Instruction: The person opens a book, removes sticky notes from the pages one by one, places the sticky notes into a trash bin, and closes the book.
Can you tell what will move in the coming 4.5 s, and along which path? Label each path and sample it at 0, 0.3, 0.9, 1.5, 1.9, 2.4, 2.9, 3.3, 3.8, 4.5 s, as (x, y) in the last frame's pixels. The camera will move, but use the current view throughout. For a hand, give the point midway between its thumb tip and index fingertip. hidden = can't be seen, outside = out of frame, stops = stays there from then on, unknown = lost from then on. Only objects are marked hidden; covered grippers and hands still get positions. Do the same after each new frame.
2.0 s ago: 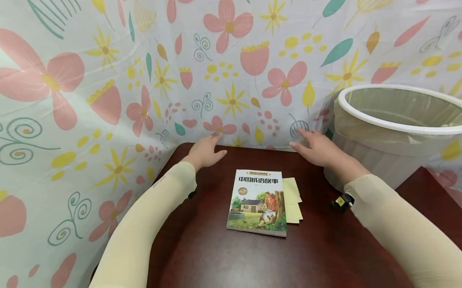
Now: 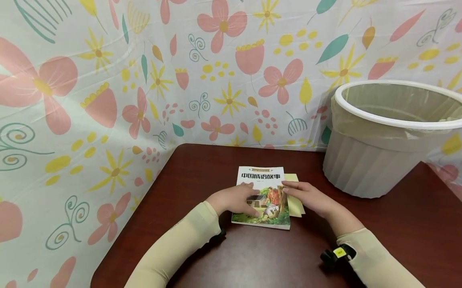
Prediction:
illustrated paperback book: (262, 196) (262, 195) (261, 193) (257, 193) (253, 195) (246, 193) (240, 191) stops
left hand: (268, 203) (267, 202) (264, 197) (255, 189) (250, 185) (236, 166) (214, 152) (215, 160) (222, 176) (232, 179)
right hand: (289, 186) (291, 183) (292, 172) (277, 161) (260, 161) (241, 171) (229, 190) (229, 202) (229, 208) (230, 208)

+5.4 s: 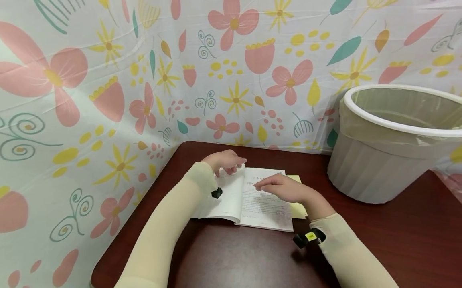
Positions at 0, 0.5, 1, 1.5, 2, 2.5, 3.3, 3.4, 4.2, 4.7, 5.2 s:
yellow sticky note: (289, 188) (289, 188) (289, 188) (289, 188) (287, 188) (288, 188) (289, 190) (290, 191) (291, 194) (294, 197) (291, 193)
left hand: (251, 164) (268, 157) (284, 170) (282, 184) stops
right hand: (266, 188) (289, 186) (294, 184) (298, 184) (298, 177) (297, 181) (298, 184) (298, 185) (297, 186) (295, 186) (293, 181)

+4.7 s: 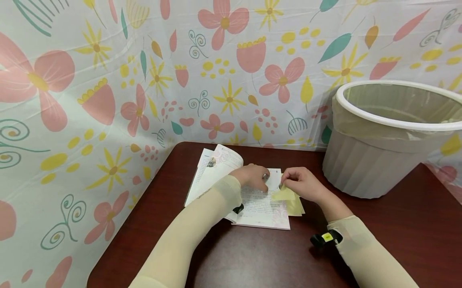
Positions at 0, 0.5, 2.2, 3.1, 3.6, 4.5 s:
yellow sticky note: (285, 195) (284, 193) hidden hidden (392, 117) hidden

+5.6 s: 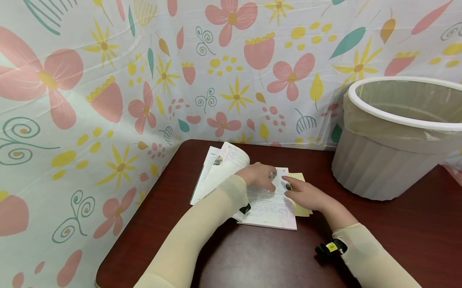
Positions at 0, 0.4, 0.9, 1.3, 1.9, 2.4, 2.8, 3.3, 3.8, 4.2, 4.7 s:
left hand: (283, 182) (283, 182) (283, 182) (283, 182) (283, 182) (284, 182) (284, 182) (284, 180) (281, 174) (274, 187) (252, 190)
right hand: (290, 184) (291, 183) (293, 180) (292, 186) (289, 202) (290, 199) (291, 188) (287, 189) stops

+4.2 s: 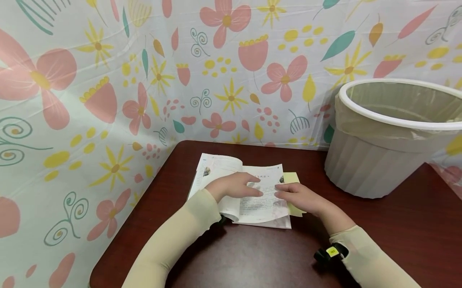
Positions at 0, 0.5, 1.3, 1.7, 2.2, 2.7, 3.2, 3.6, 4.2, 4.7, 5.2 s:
left hand: (269, 187) (247, 190) (243, 184) (242, 181) (237, 180) (232, 178) (224, 177) (217, 175) (210, 174) (218, 170) (231, 176)
right hand: (281, 190) (282, 190) (286, 185) (288, 177) (275, 160) (255, 164) (243, 179) (240, 189) (238, 198) stops

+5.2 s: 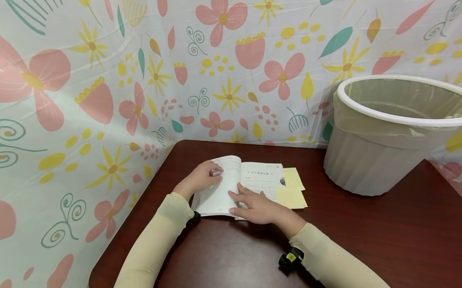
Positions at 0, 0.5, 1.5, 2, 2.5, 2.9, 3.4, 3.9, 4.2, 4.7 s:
left hand: (230, 175) (238, 173) (244, 170) (258, 158) (276, 160) (283, 169) (285, 177) stops
right hand: (237, 201) (243, 196) (273, 181) (277, 178) (280, 177) (285, 182) (296, 185) (296, 188) stops

